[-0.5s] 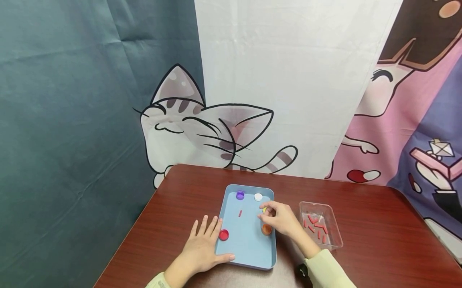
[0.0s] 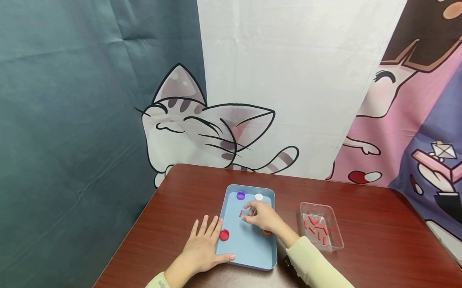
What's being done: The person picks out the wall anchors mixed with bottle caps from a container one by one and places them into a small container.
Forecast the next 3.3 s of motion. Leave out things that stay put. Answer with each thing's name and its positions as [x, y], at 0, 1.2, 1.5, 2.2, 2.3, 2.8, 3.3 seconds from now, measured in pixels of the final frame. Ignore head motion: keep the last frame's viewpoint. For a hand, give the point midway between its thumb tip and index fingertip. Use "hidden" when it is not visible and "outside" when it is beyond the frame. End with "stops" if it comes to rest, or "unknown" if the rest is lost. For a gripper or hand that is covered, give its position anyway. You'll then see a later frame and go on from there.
small red wall anchor: [240, 214] [241, 214] [241, 215] [258, 211] [263, 211] [284, 211] [307, 212]
right hand: [243, 215] [240, 218] [241, 219] [259, 216] [264, 215] [285, 215] [306, 215]

